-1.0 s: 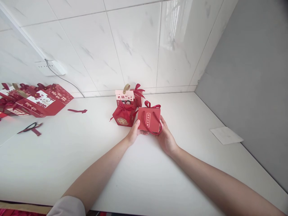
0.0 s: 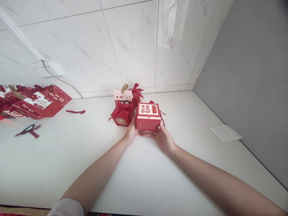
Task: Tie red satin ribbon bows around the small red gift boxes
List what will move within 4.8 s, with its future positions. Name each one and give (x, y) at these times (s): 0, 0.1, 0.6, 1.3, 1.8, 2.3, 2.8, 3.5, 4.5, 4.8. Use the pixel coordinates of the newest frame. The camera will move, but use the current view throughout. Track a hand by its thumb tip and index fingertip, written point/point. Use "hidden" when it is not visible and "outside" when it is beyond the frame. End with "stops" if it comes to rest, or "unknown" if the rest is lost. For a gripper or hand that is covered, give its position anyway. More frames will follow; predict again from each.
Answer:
red square gift box with satin bow and cord handles: (148, 116) (149, 116) (149, 117) (149, 118) (150, 118) (150, 118) (143, 118) (149, 121) (146, 119) (148, 119)
left hand: (138, 118)/(143, 116) (138, 117)/(142, 115) (138, 116)/(143, 116) (138, 116)/(144, 116) (138, 116)/(145, 117) (138, 116)/(145, 117) (133, 116)/(141, 114) (138, 124)/(142, 113) (136, 117)/(144, 115) (136, 118)/(143, 116)
right hand: (160, 121)/(152, 117) (161, 120)/(151, 119) (161, 120)/(150, 120) (161, 120)/(151, 120) (161, 120)/(151, 121) (160, 120)/(152, 120) (155, 127)/(154, 115) (160, 122)/(154, 114) (157, 123)/(154, 116) (161, 121)/(153, 115)

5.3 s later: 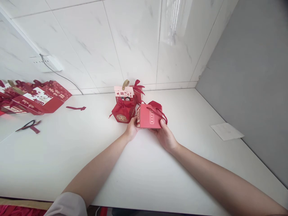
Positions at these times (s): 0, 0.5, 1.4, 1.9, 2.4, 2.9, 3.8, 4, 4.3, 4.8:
left hand: (138, 116)/(143, 117) (136, 118)/(147, 113) (132, 112)/(148, 114) (134, 111)/(148, 114) (134, 111)/(148, 114) (134, 111)/(148, 113) (136, 112)/(147, 115) (135, 113)/(141, 110) (139, 116)/(147, 112) (135, 114)/(146, 116)
right hand: (161, 118)/(152, 114) (161, 124)/(164, 111) (162, 122)/(162, 110) (162, 120)/(162, 111) (162, 120)/(161, 111) (161, 120)/(161, 111) (163, 119)/(153, 114) (157, 122)/(156, 111) (160, 122)/(161, 111) (161, 119)/(152, 116)

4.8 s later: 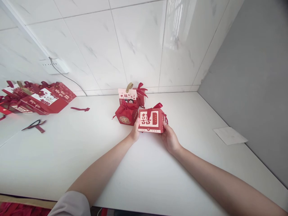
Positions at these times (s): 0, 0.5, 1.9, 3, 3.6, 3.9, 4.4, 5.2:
left hand: (139, 116)/(149, 118) (139, 116)/(149, 120) (139, 115)/(149, 120) (139, 115)/(150, 120) (139, 115)/(149, 121) (137, 114)/(150, 119) (140, 115)/(148, 116) (153, 129)/(141, 107)
right hand: (165, 121)/(156, 118) (164, 120)/(156, 118) (164, 120)/(156, 117) (164, 120)/(156, 117) (164, 121)/(156, 117) (166, 121)/(155, 118) (163, 123)/(159, 115) (160, 125)/(161, 117)

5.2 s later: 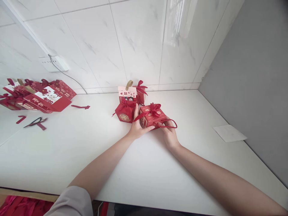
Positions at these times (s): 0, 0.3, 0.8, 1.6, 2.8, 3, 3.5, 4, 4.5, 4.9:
red square gift box with satin bow and cord handles: (153, 116) (147, 127) (149, 133) (155, 134) (158, 121) (157, 121) (153, 126) (152, 127) (157, 123) (158, 124)
left hand: (153, 126)/(140, 104) (124, 114)/(138, 111) (132, 124)/(136, 122) (139, 136)/(140, 134) (122, 111)/(125, 112) (120, 111)/(124, 112) (123, 112)/(124, 117) (131, 120)/(128, 126) (124, 118)/(118, 124) (123, 125)/(115, 130)
right hand: (159, 123)/(161, 115) (164, 119)/(163, 119) (170, 121)/(167, 122) (179, 117)/(174, 118) (198, 115)/(193, 106) (198, 115)/(193, 107) (180, 117)/(180, 117) (177, 119)/(180, 125) (191, 111)/(192, 120) (193, 111)/(194, 119)

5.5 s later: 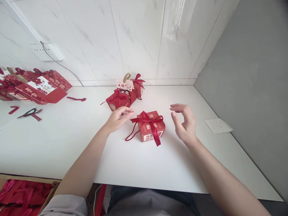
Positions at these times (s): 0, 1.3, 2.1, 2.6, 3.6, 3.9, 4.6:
red square gift box with satin bow and cord handles: (151, 126) (150, 125) (150, 125) (149, 123) (148, 121) (147, 119) (150, 117)
left hand: (133, 114)/(133, 114) (143, 132)/(135, 136) (139, 126)/(143, 120) (142, 124)/(141, 111) (141, 122)/(142, 114) (139, 119)/(139, 113) (141, 122)/(141, 106)
right hand: (173, 114)/(170, 111) (156, 123)/(154, 111) (155, 124)/(153, 113) (154, 125)/(154, 116) (153, 126)/(154, 112) (152, 127)/(154, 111) (153, 125)/(155, 109)

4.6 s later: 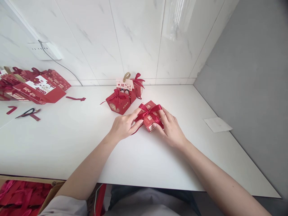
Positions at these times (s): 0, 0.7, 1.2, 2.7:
left hand: (141, 121)/(141, 106) (150, 134)/(146, 108) (148, 132)/(144, 108) (127, 116)/(129, 100)
right hand: (154, 124)/(156, 108) (154, 126)/(156, 108) (153, 128)/(157, 107) (166, 113)/(164, 106)

